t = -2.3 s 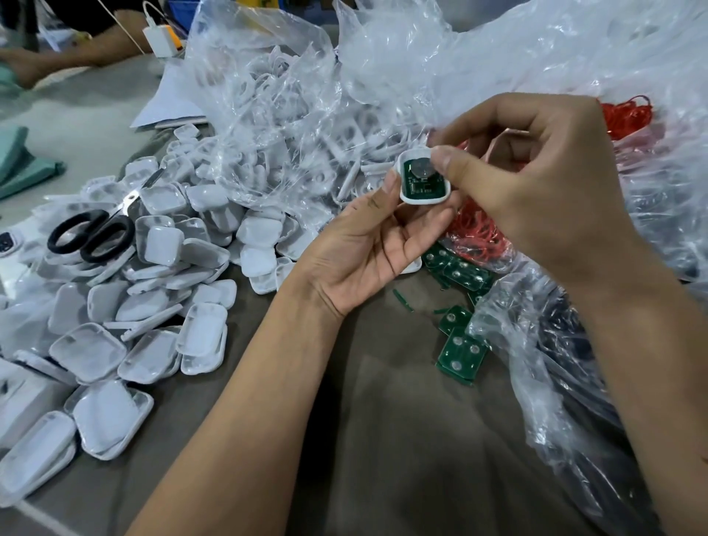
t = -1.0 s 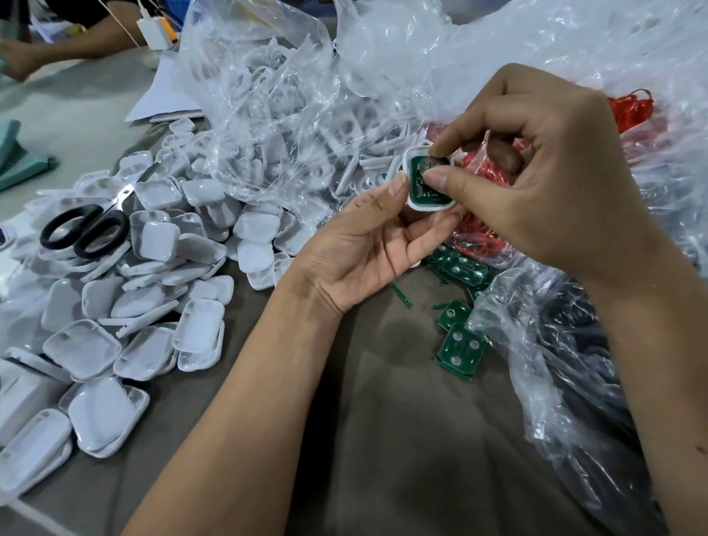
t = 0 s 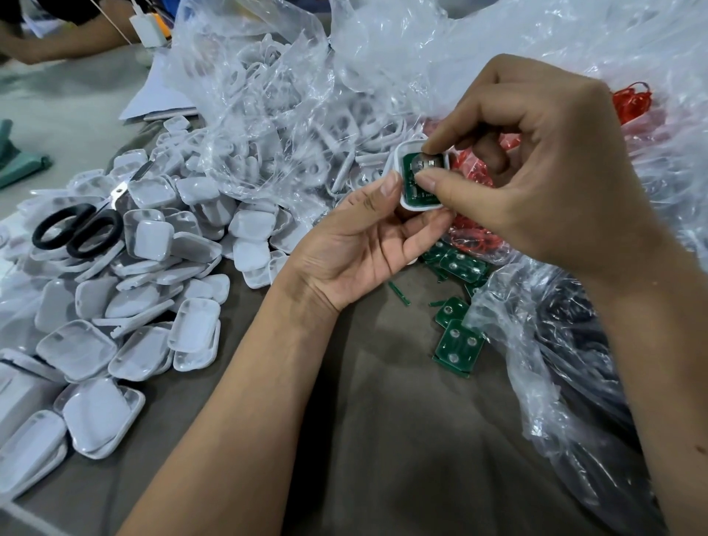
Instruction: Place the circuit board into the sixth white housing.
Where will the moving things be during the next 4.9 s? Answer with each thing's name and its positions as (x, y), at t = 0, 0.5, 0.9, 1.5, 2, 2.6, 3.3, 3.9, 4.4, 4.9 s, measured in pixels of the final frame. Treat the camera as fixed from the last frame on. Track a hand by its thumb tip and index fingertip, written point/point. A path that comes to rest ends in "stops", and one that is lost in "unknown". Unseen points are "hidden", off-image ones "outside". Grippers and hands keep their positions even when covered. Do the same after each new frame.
white plastic housing with red-rimmed black face: (421, 175) (415, 174) (410, 175) (415, 175) (414, 176) (412, 173) (407, 173) (407, 173) (406, 172) (404, 165)
green circuit board with coin battery: (423, 178) (416, 178) (411, 179) (416, 179) (415, 180) (413, 177) (409, 174) (409, 174) (408, 174) (405, 169)
right hand: (425, 169)/(437, 155) (420, 173)/(428, 160) (413, 173)/(425, 162) (412, 177)/(424, 157) (412, 178)/(427, 160) (410, 172)/(425, 160) (409, 173)/(426, 146) (410, 165)/(420, 143) (412, 167)/(426, 167) (455, 112)/(429, 125)

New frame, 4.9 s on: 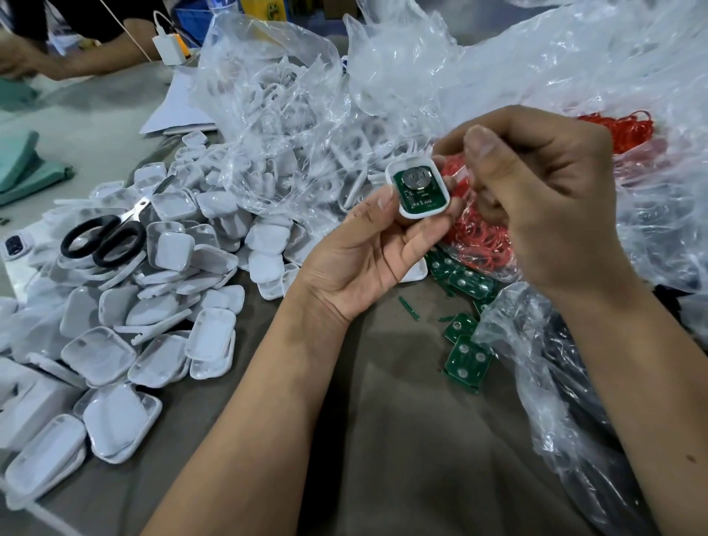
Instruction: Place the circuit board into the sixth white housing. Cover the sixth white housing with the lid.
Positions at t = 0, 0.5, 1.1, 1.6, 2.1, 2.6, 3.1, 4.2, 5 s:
white plastic housing with red-rimmed black face: (417, 186) (409, 192) (390, 169) (244, 113) (301, 133) (363, 161) (409, 187) (437, 196) (443, 197)
green circuit board with coin battery: (418, 189) (409, 197) (391, 173) (243, 112) (301, 132) (368, 162) (415, 188) (426, 196) hidden
white plastic lid: hidden hidden hidden (298, 289) (384, 209) (449, 171) (496, 136) (453, 180) (449, 190)
left hand: (427, 198)/(450, 181) (409, 202)/(456, 182) (396, 181)/(426, 154) (233, 128)/(267, 111) (310, 150)/(325, 126) (383, 181)/(379, 149) (424, 217)/(418, 169) (460, 212)/(423, 187) (465, 220)/(431, 191)
right hand: (467, 138)/(442, 149) (486, 123)/(464, 139) (463, 145)/(449, 162) (297, 300)/(302, 273) (399, 214)/(401, 217) (456, 182)/(421, 157) (504, 142)/(486, 110) (460, 167)/(465, 142) (444, 175)/(457, 154)

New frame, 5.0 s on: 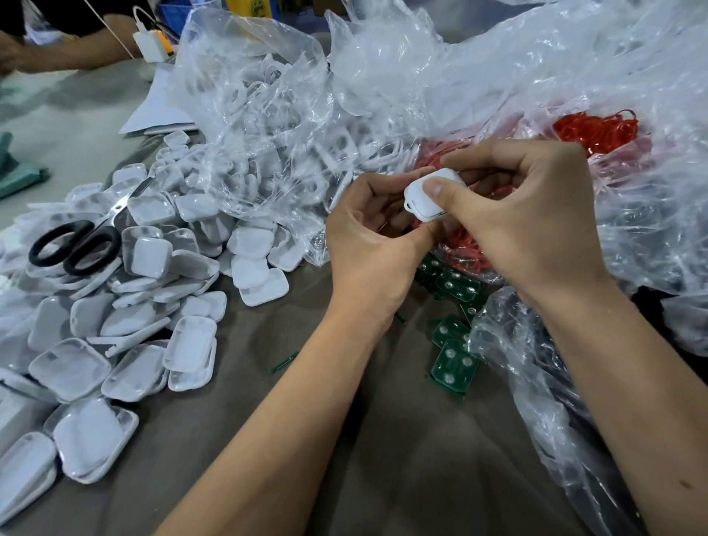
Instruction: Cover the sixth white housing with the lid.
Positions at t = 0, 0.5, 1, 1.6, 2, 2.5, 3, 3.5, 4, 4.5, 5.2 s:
white plastic housing with red-rimmed black face: (429, 199) (436, 208) (438, 215) (433, 215) (437, 212) (429, 214) (427, 221) (425, 221) (421, 220) (416, 197) (405, 187)
white plastic lid: (435, 192) (437, 204) (441, 210) (434, 212) (437, 207) (428, 209) (425, 216) (424, 217) (421, 216) (417, 191) hidden
left hand: (451, 223)/(417, 193) (459, 230)/(427, 196) (415, 201)/(420, 214) (427, 213)/(419, 210) (439, 225)/(428, 209) (433, 221)/(423, 208) (429, 224)/(418, 221) (428, 228)/(418, 221) (424, 229)/(411, 221) (407, 201)/(402, 198) (396, 190)/(388, 177)
right hand: (430, 177)/(442, 156) (438, 196)/(446, 186) (429, 202)/(442, 188) (436, 191)/(440, 192) (438, 191)/(447, 190) (435, 191)/(445, 197) (429, 188)/(433, 201) (425, 195)/(432, 203) (421, 200)/(432, 209) (427, 197)/(442, 189) (429, 203)/(435, 184)

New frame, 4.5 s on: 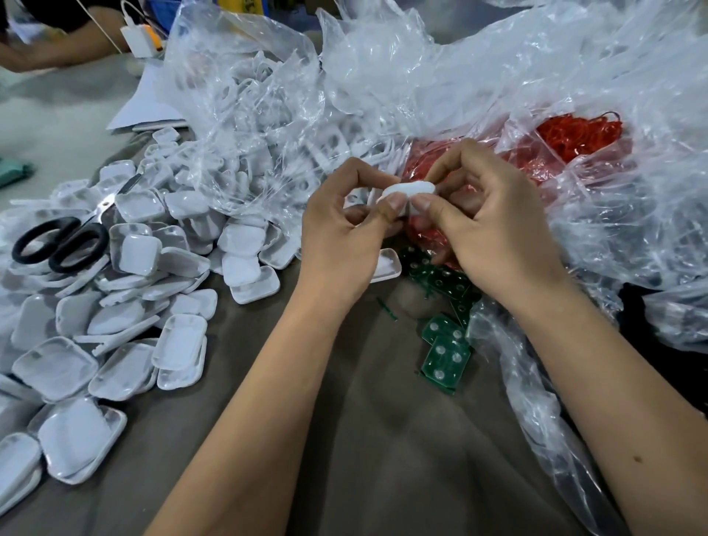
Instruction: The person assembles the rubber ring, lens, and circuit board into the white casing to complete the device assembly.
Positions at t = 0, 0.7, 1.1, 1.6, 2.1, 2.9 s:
white plastic housing with red-rimmed black face: (407, 196) (396, 185) (402, 192) (420, 209) (409, 214) outside
left hand: (398, 199)/(394, 196) (388, 189)/(379, 175) (390, 199)/(376, 162) (398, 203)/(398, 197) (393, 192)/(394, 207) (399, 123)/(411, 140)
right hand: (418, 196)/(433, 188) (420, 201)/(426, 182) (395, 220)/(408, 168) (428, 173)/(416, 200) (418, 194)/(418, 206) (477, 13)/outside

